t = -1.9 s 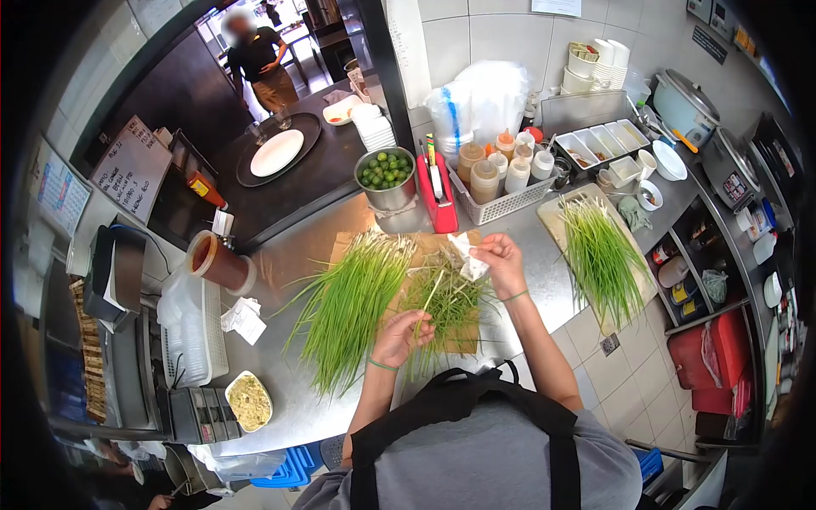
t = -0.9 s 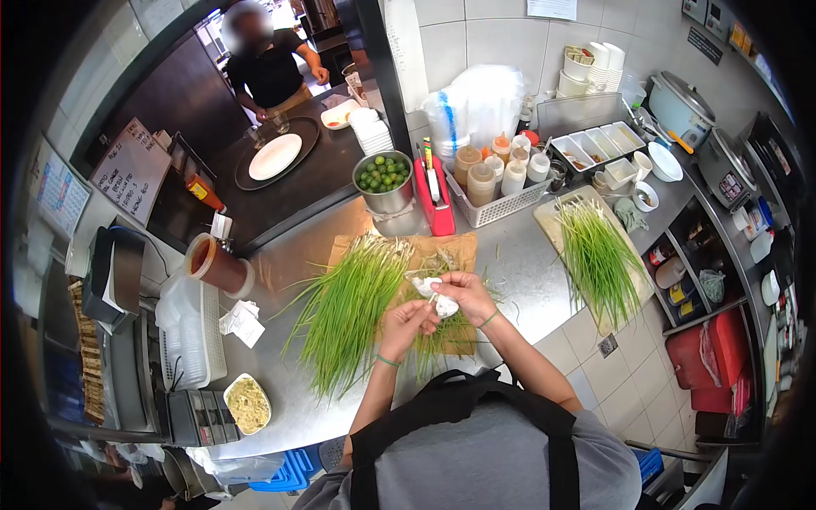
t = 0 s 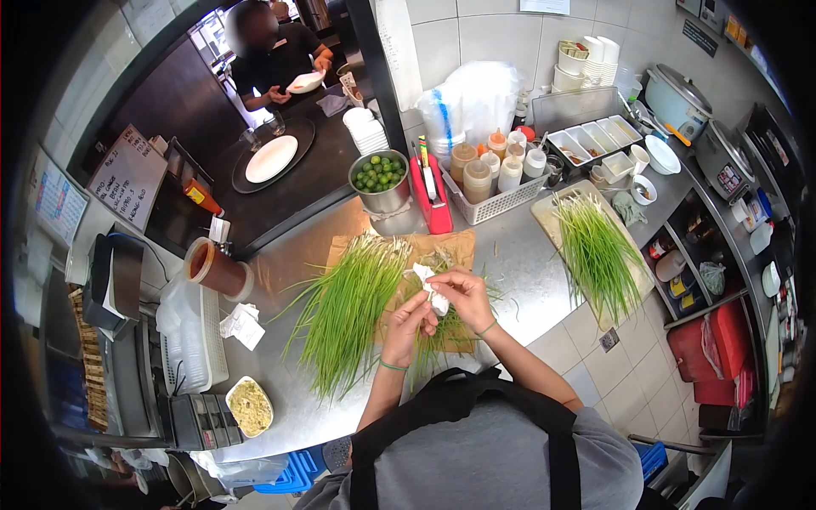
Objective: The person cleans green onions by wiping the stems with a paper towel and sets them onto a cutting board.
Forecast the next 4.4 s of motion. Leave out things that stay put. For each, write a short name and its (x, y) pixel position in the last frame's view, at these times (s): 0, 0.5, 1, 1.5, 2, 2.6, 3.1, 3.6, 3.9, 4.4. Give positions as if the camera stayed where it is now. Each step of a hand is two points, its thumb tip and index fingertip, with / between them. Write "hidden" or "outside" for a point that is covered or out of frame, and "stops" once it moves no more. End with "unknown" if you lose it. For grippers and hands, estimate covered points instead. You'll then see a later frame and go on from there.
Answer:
crumpled white paper towel: (433, 293) (437, 289) (438, 270) (437, 270) (449, 282) (451, 277) (449, 291) (467, 276) (446, 306) (452, 332)
left hand: (426, 303)/(431, 289) (422, 302)/(429, 287) (424, 303)/(429, 286) (423, 306)/(430, 287) (423, 306)/(428, 286) (428, 305)/(436, 302) (429, 304)/(435, 304) (421, 302)/(431, 302) (416, 303)/(428, 302) (387, 282)/(395, 276)
right hand: (438, 285)/(432, 282) (439, 292)/(435, 286) (441, 283)/(440, 278) (441, 283)/(438, 278) (447, 270)/(445, 265) (446, 269)/(448, 267) (437, 283)/(441, 284) (460, 268)/(461, 269) (435, 289)/(431, 290) (427, 307)/(414, 300)

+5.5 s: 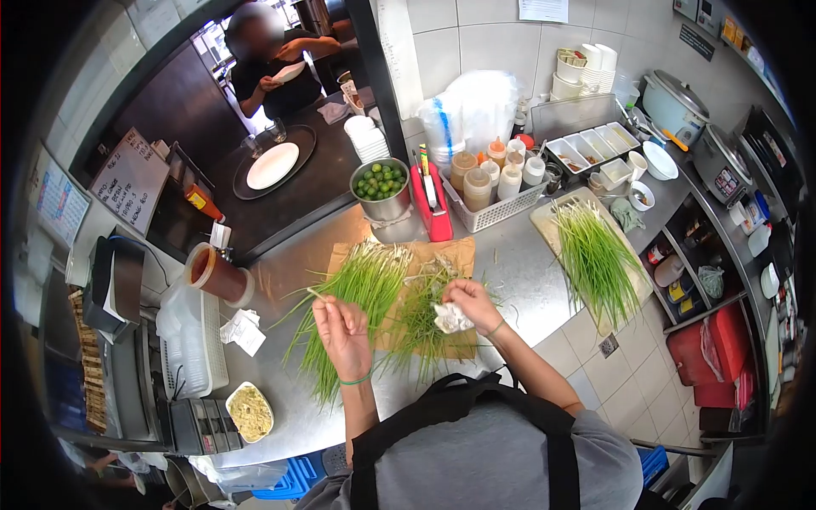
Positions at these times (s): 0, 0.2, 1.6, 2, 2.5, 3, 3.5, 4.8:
crumpled white paper towel: (451, 317) (439, 306) hidden (448, 299) (467, 306) (468, 308) (441, 290) (457, 260)
green onion stalk: (360, 324) (332, 344) (589, 249) hidden hidden hidden hidden hidden
green onion stalk: hidden hidden hidden hidden hidden hidden (376, 291) (420, 324)
left hand: (327, 306)/(332, 300) (314, 325)/(321, 317) (406, 333)/(415, 321) (450, 304)/(451, 297) (385, 287)/(385, 285) (384, 288)/(383, 288) (381, 281)/(380, 280) (417, 329)/(415, 323)
right hand: (449, 294)/(444, 298) (433, 292)/(432, 283) (585, 232)/(598, 221) (444, 279)/(440, 270) (469, 298)/(470, 294) (476, 296)/(470, 288) (456, 286)/(449, 280) (466, 248)/(457, 246)

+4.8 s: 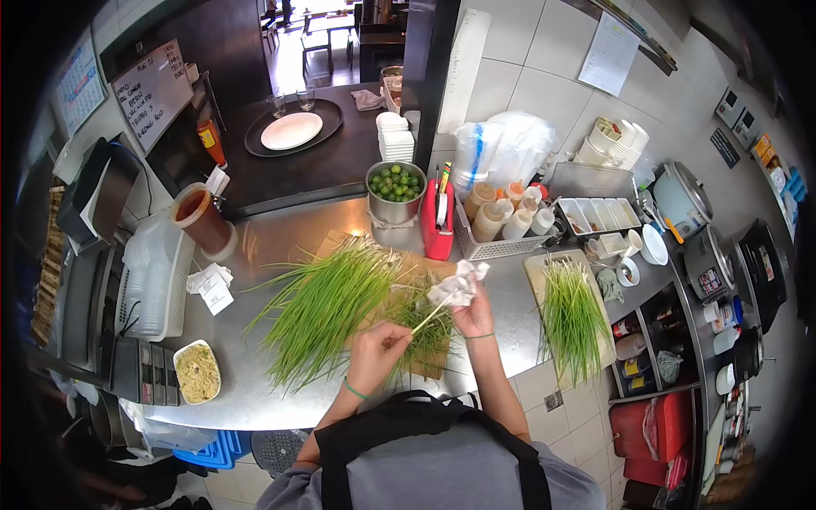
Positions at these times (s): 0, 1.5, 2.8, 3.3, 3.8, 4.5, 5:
crumpled white paper towel: (458, 284) (481, 283) (423, 311) (416, 311) (443, 334) (412, 288) (414, 299)
green onion stalk: (408, 335) (401, 311) (412, 311) (402, 299) (349, 244) (416, 286) (425, 293)
left hand: (407, 339)/(406, 334) (406, 311)/(408, 317) (405, 280)/(407, 284) (374, 251)/(379, 256) (302, 190)/(310, 193) (409, 229)/(410, 236) (412, 233)/(413, 237)
right hand: (470, 276)/(461, 271) (493, 276)/(484, 265) (417, 316)/(416, 311) (422, 330)/(430, 318) (448, 348)/(450, 337) (427, 283)/(421, 263) (436, 265)/(420, 256)

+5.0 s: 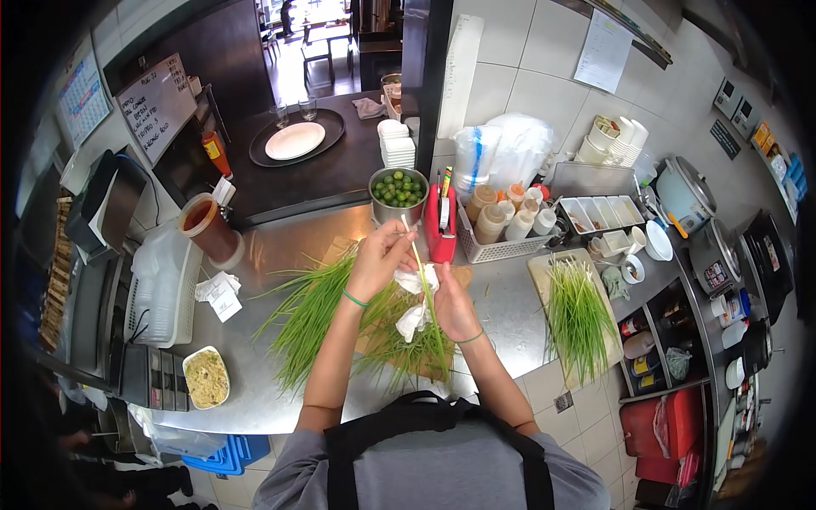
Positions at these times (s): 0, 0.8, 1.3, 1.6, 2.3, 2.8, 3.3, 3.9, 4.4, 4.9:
crumpled white paper towel: (416, 300) (420, 313) (436, 334) (450, 325) hidden hidden (443, 313) (455, 313) (434, 322) (461, 292)
green onion stalk: (427, 293) (402, 266) (370, 261) (385, 271) (571, 313) hidden hidden hidden hidden hidden
green onion stalk: hidden hidden hidden hidden hidden hidden (401, 299) (393, 299) (414, 321) (409, 324)
left hand: (412, 235)/(414, 239) (400, 251)/(410, 254) (342, 229)/(356, 236) (351, 251)/(364, 253) (574, 296)/(569, 300) (574, 276)/(572, 252) (417, 303)/(416, 296) (403, 295)/(401, 295) (421, 321)/(422, 323) (411, 323)/(410, 326)
right hand: (436, 266)/(421, 257) (416, 293)/(414, 300) (432, 319)/(430, 324) (473, 299)/(469, 300) (436, 316)/(440, 308) (453, 308)/(461, 289) (448, 298)/(447, 293) (460, 301)/(465, 301) (431, 303)/(427, 304) (466, 272)/(460, 275)

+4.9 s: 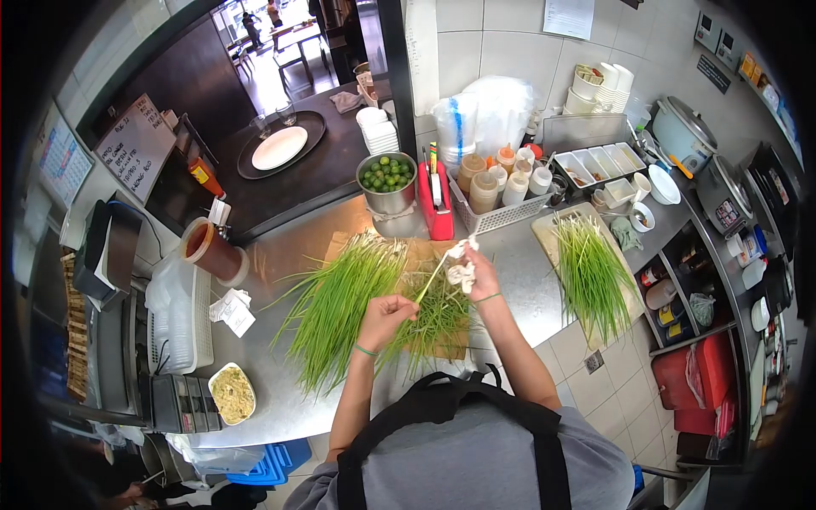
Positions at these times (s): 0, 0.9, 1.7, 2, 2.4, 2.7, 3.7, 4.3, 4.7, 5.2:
crumpled white paper towel: (462, 266) (434, 293) (468, 291) (443, 295) (451, 291) (449, 299) (431, 303) (427, 301) (434, 293) (431, 293)
green onion stalk: (413, 307) (416, 267) (320, 286) (352, 288) (366, 293) (357, 287) (378, 290) (387, 290) (383, 291) (391, 294)
green onion stalk: hidden hidden hidden hidden (377, 280) (375, 279) (402, 286) (405, 284) (404, 287) (411, 288)
left hand: (414, 307)/(414, 309) (400, 232)/(408, 234) (274, 253)/(282, 243) (375, 272)/(374, 272) (384, 289)/(381, 287) (378, 284)/(378, 282) (403, 286)/(402, 284) (410, 285)/(405, 277) (409, 289)/(405, 278) (414, 292)/(413, 288)
right hand: (463, 245)/(458, 249) (420, 284)/(419, 289) (465, 279)/(461, 283) (449, 292)/(442, 280) (453, 287)/(450, 276) (441, 286)/(434, 280) (424, 274)/(420, 274) (421, 278)/(418, 277) (432, 268)/(427, 268) (424, 274)/(430, 278)

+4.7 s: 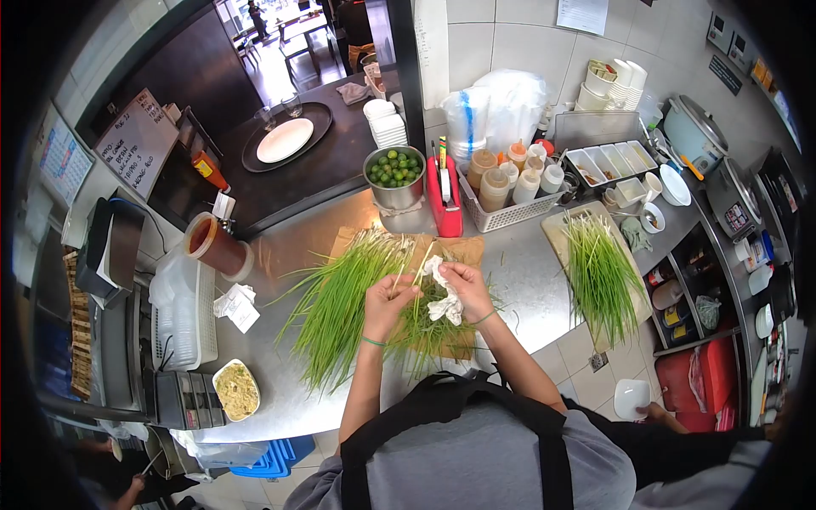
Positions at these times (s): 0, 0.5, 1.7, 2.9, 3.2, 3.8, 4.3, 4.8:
crumpled white paper towel: (442, 295) (439, 295) (435, 289) (455, 270) (440, 293) (441, 296) (437, 313) (435, 313)
green onion stalk: (390, 292) (398, 295) (399, 299) (385, 311) (397, 303) (405, 310) (401, 305) (392, 301)
green onion stalk: (412, 288) (419, 289) (416, 291) (407, 305) (412, 300) (419, 310) (415, 307) (414, 298)
left hand: (416, 290)/(413, 279) (422, 293)/(420, 290) (418, 299)/(417, 299) (409, 308)/(408, 307) (410, 302)/(417, 304) (415, 310)/(423, 315) (413, 306)/(421, 310) (414, 300)/(414, 303)
right hand: (440, 269)/(435, 268) (432, 275)/(438, 279) (426, 280)/(435, 277) (454, 266)/(450, 260) (449, 260)/(429, 272) (433, 268)/(430, 271) (427, 282)/(425, 286) (420, 290)/(420, 293)

